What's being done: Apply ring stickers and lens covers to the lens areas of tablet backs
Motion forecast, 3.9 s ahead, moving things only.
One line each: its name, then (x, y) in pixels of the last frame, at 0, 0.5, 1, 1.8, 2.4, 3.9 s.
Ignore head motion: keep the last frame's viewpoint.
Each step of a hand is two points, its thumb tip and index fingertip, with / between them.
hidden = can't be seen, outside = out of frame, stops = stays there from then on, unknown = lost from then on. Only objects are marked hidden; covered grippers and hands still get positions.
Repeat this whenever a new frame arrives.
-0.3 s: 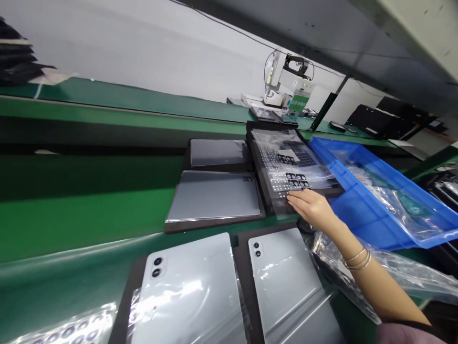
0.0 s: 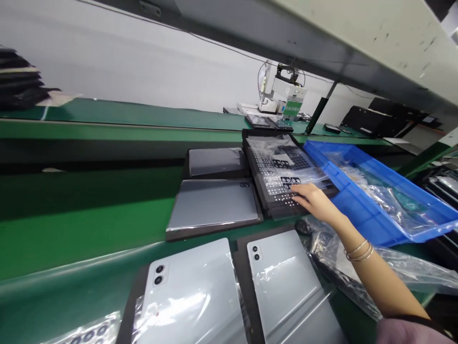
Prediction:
clear sheet of black lens covers: (290, 183) (295, 184) outside outside outside outside
right hand: (294, 196)/(289, 191) (302, 192)/(297, 192) outside outside outside (286, 332)/outside

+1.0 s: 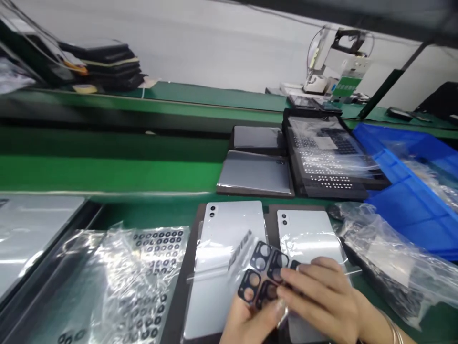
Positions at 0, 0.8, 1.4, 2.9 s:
clear sheet of black lens covers: (265, 275) (249, 285) (262, 308) (261, 300)
left hand: (280, 300)/(283, 274) (266, 294)/(263, 291) (266, 332)/(267, 328) (262, 295)/(262, 278)
right hand: (304, 311)/(281, 298) (297, 309)/(282, 306) (285, 330)/(270, 302) (305, 268)/(299, 272)

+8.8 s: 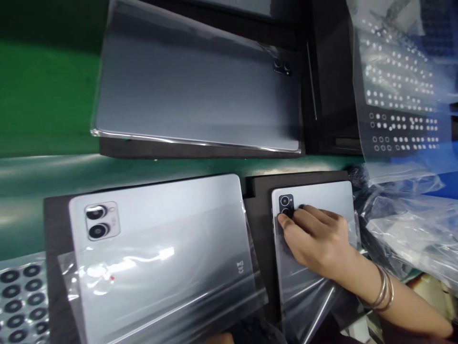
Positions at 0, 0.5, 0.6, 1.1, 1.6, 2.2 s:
black camera lens cover: (286, 205) (286, 207) (286, 208) (289, 214) stops
right hand: (286, 219)/(284, 230) (295, 213)/(278, 203) (297, 213)/(278, 202) (324, 234)/(304, 219) unknown

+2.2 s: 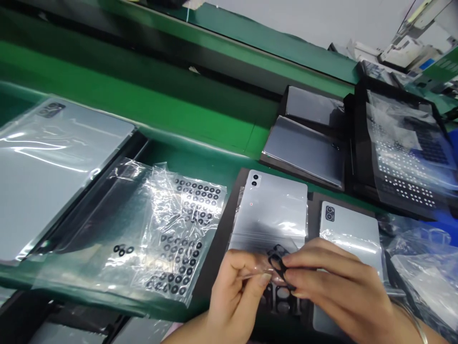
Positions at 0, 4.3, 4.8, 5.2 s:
black camera lens cover: (281, 269) (253, 181) stops
right hand: (303, 288)/(288, 284) (253, 198)/(247, 187) (256, 182)/(249, 178) (260, 181)/(253, 177)

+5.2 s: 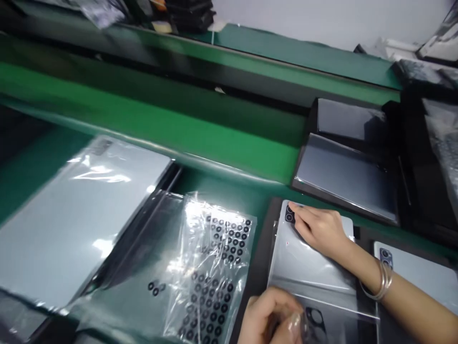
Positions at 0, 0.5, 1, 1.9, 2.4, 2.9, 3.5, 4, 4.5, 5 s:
silver tablet back in plastic sleeve: (422, 296) (422, 296) (422, 296) (422, 296) (422, 296) (422, 296) (422, 296) (422, 296) (410, 312) (396, 324)
silver tablet back in plastic sleeve: (313, 272) (313, 272) (313, 272) (313, 272) (313, 272) (313, 272) (313, 272) (313, 272) (308, 283) (290, 268)
black foam tray: (366, 291) (366, 291) (366, 291) (366, 291) (366, 291) (366, 291) (366, 291) (362, 301) (349, 289) (310, 282)
black camera lens cover: (386, 259) (386, 259) (386, 259) (386, 259) (386, 259) (386, 259) (386, 259) (386, 259) (364, 230) (333, 222)
black camera lens cover: (291, 214) (295, 211) (295, 211) (295, 211) (295, 211) (295, 211) (295, 211) (295, 211) (293, 209) (251, 195)
right hand: (299, 215)/(289, 207) (311, 238)/(293, 227) (305, 228)/(294, 228) outside outside outside (424, 294)/(416, 293) outside (442, 303)/(440, 297) (436, 306)/(405, 285)

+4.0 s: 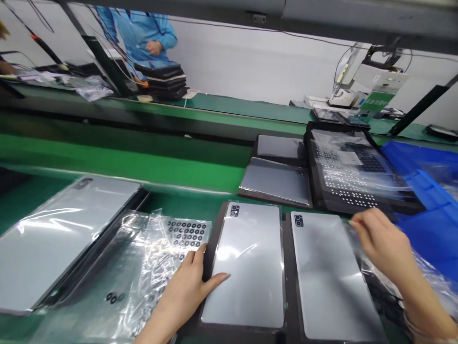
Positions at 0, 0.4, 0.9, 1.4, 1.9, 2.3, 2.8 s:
clear sheet of black lens covers: (373, 243) (373, 243) (373, 243) (373, 243) (339, 244) (330, 242) (315, 253)
silver tablet back in plastic sleeve: (332, 275) (329, 272) (299, 270) (256, 159) (276, 138) (286, 136) (286, 136)
silver tablet back in plastic sleeve: (247, 264) (246, 264) (219, 243) (184, 216) (266, 167) (282, 165) (282, 165)
black foam tray: (290, 269) (288, 269) (253, 267) (229, 182) (270, 152) (283, 149) (283, 149)
black camera lens cover: (298, 221) (297, 220) (264, 214) (216, 142) hidden hidden hidden
black camera lens cover: (235, 210) (234, 211) (193, 200) (132, 184) (234, 171) (252, 171) (252, 171)
right hand: (347, 222)/(347, 226) (346, 257)/(352, 257) (320, 250)/(315, 248) (326, 221)/(313, 220) (355, 270)/(366, 259) (338, 262)/(349, 250) (329, 278)/(332, 262)

